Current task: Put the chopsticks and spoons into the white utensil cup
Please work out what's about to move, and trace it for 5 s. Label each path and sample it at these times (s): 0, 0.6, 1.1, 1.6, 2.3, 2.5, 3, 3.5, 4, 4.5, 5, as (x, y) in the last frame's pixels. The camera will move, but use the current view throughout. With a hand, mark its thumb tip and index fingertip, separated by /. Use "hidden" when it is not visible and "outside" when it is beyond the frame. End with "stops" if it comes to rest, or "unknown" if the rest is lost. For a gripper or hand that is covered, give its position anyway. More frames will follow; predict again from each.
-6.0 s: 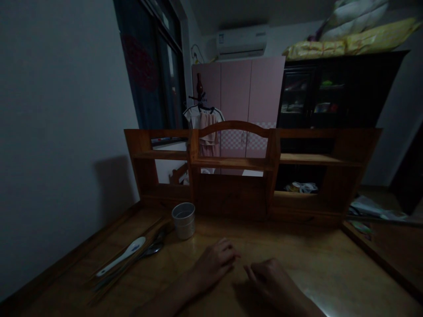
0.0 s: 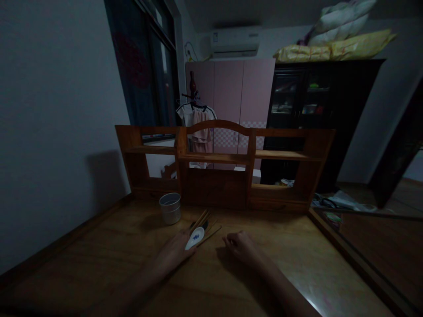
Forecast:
white utensil cup: (171, 209) (171, 209) (171, 209) (171, 208) (228, 222) (246, 209) (247, 213) stops
wooden chopsticks bunch: (205, 240) (202, 242) (196, 247) stops
wooden chopstick: (198, 223) (197, 222) (185, 242) stops
left hand: (195, 247)/(197, 231) (194, 249)/(195, 234) (199, 227)/(188, 202) (179, 207)/(157, 195) (223, 233)/(219, 202) (198, 207)/(201, 198) (198, 216)/(198, 213) (200, 222)/(197, 220) (200, 221)/(197, 223) (199, 220)/(200, 214) (201, 223)/(204, 212)
right hand: (226, 239)/(231, 249) (227, 240)/(231, 250) (227, 240)/(230, 249) (227, 240)/(230, 249) (226, 238)/(234, 214) (237, 219)/(249, 206) (241, 223)/(251, 212) (242, 214)/(267, 201) (215, 247)/(211, 240) (214, 244)/(210, 233) (218, 244)/(212, 234)

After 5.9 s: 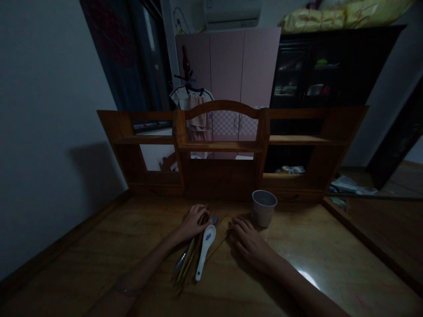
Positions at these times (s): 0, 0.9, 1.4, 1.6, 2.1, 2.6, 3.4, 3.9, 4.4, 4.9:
wooden chopsticks bunch: (211, 254) (207, 265) (219, 282) (219, 281) (222, 274) (226, 274) (234, 219) stops
wooden chopstick: (192, 244) (189, 233) (187, 232) (187, 231) (194, 224) (207, 219) (230, 218) hidden hidden hidden
left hand: (212, 223)/(210, 217) (205, 213)/(204, 220) (200, 209)/(205, 213) (200, 208)/(205, 211) (200, 204)/(203, 208) (212, 197)/(218, 198) (234, 222)/(235, 221) (238, 228)/(240, 223) stops
right hand: (236, 241)/(228, 226) (245, 240)/(238, 236) (243, 248)/(238, 245) (243, 248)/(238, 246) (246, 245)/(242, 246) (249, 237)/(242, 242) (236, 192)/(241, 195) (233, 195)/(237, 197) stops

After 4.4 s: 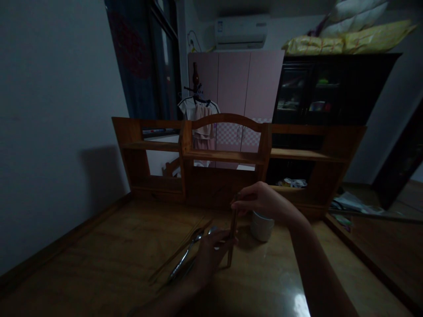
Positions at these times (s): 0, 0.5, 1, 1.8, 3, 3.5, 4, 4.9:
wooden chopstick: hidden hidden hidden hidden (217, 220) (222, 227) (223, 229) (200, 227)
left hand: (234, 239)/(238, 235) (236, 240)/(239, 236) (215, 222)/(217, 223) (216, 228)/(214, 231) (221, 216)/(223, 212) (225, 222)/(224, 217) (227, 225)/(221, 224) (205, 230)/(211, 227)

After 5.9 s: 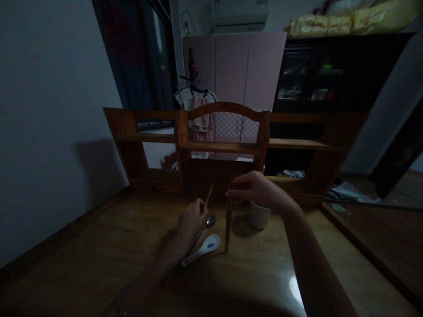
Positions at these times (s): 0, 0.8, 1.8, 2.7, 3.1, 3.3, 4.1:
wooden chopsticks bunch: (228, 218) (228, 218) (228, 219) (228, 220) (222, 211) (217, 201) (203, 199)
wooden chopstick: (204, 208) (219, 215) (225, 219) (192, 200) hidden hidden hidden
left hand: (206, 207)/(206, 208) (214, 205)/(216, 202) (230, 225)/(231, 219) (199, 197)/(196, 189) (223, 213)/(223, 201) (219, 209)/(220, 210) (205, 201)/(209, 199)
right hand: (227, 195)/(236, 201) (227, 194)/(235, 199) (228, 198)/(237, 201) (225, 198)/(232, 201) (222, 187)/(227, 193) (224, 179)/(226, 185) (212, 217)/(216, 215)

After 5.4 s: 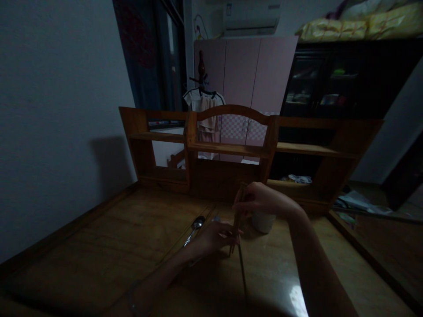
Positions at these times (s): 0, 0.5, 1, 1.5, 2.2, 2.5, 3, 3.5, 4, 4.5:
wooden chopsticks bunch: (237, 220) (236, 220) (233, 219) (233, 219) (233, 218) (240, 202) (300, 172) (284, 179) (281, 186) (270, 189)
left hand: (240, 241)/(243, 235) (239, 246)/(241, 243) (238, 241)/(239, 240) (237, 243)/(239, 242) (236, 240)/(238, 239) (237, 235)/(240, 223) (225, 215)/(230, 212) stops
right hand: (235, 208)/(237, 211) (234, 214)/(235, 217) (231, 213)/(232, 214) (230, 213)/(235, 215) (231, 212)/(233, 214) (242, 194)/(242, 195) (299, 173)/(296, 174) (288, 174)/(285, 175) (282, 182)/(282, 184) (269, 189)/(271, 193)

